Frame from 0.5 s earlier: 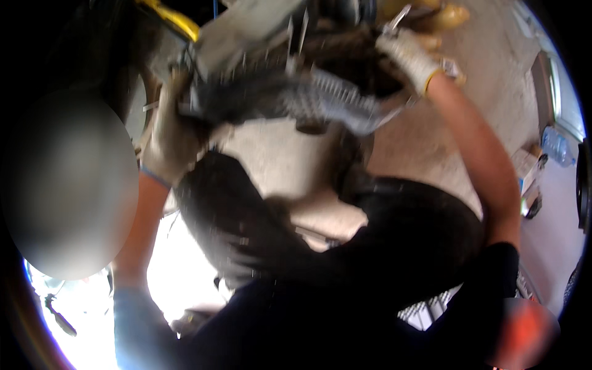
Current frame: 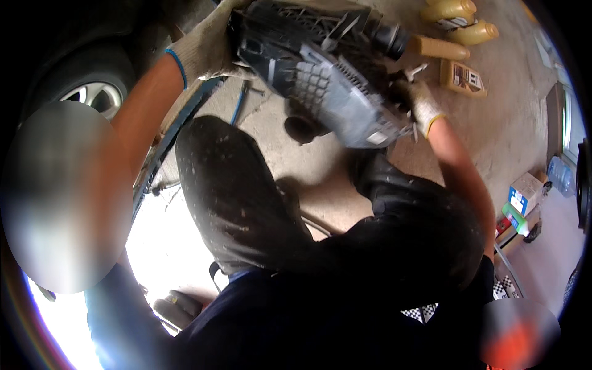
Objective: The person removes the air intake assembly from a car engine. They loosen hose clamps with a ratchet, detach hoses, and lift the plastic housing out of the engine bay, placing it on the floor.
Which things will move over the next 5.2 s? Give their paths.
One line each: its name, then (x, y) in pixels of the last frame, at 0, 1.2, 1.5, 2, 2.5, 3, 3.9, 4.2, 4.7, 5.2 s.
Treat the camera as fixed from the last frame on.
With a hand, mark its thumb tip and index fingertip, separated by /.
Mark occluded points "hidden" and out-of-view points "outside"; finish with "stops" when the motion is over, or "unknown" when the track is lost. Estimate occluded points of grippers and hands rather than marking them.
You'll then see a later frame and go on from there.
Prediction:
black plastic air intake housing: (319, 74) (298, 56) (299, 57) (291, 59) (293, 60) (299, 57) (297, 78) (299, 71) (292, 83) (303, 68)
metal ratchet wrench with extension: (413, 73) (417, 117) stops
gold motor oil bottle: (462, 79) (462, 79) (462, 79) (457, 72) (451, 80) (497, 59) (483, 67) stops
left hand: (245, 1)/(264, 20) outside/(241, 14) (222, 2)/(241, 13) (210, 8)/(230, 19) (210, 12)/(226, 24) (218, 16)/(238, 24) (228, 27)/(233, 36) (249, 19)/(236, 34) (245, 9)/(240, 24) (247, 2)/(249, 19)
right hand: (392, 82)/(389, 82) (440, 31)/(455, 48) (445, 45)/(453, 51) (448, 64)/(463, 69) (460, 69)/(454, 72) (486, 58)/(502, 69) (381, 278)/(399, 263) (359, 287)/(386, 272) (341, 312)/(349, 297) (358, 307)/(378, 283)

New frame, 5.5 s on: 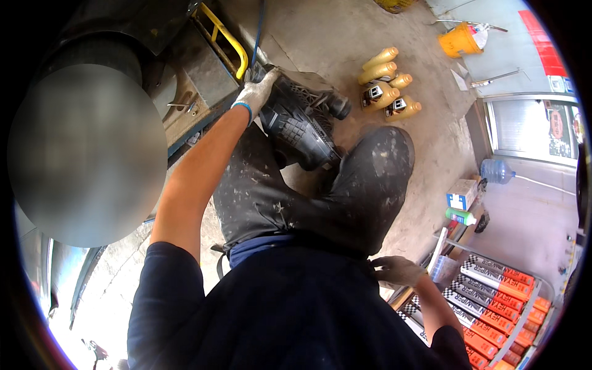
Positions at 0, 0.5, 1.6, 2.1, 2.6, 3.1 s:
black plastic air intake housing: (298, 118) (302, 116) (323, 112) (337, 110) (316, 115) (323, 121)
metal ratchet wrench with extension: (367, 154) (367, 154) (383, 113) (370, 105) (383, 118) (368, 129)
left hand: (277, 72)/(256, 86) (262, 72)/(266, 82) (334, 70)/(322, 64) (348, 103)/(349, 87) (305, 91)/(311, 81) (305, 102)/(312, 90)
right hand: (371, 276)/(373, 268) (386, 165)/(391, 159) (386, 117)/(380, 113) (373, 107)/(371, 103) (388, 123)/(381, 115) (366, 133)/(363, 128)

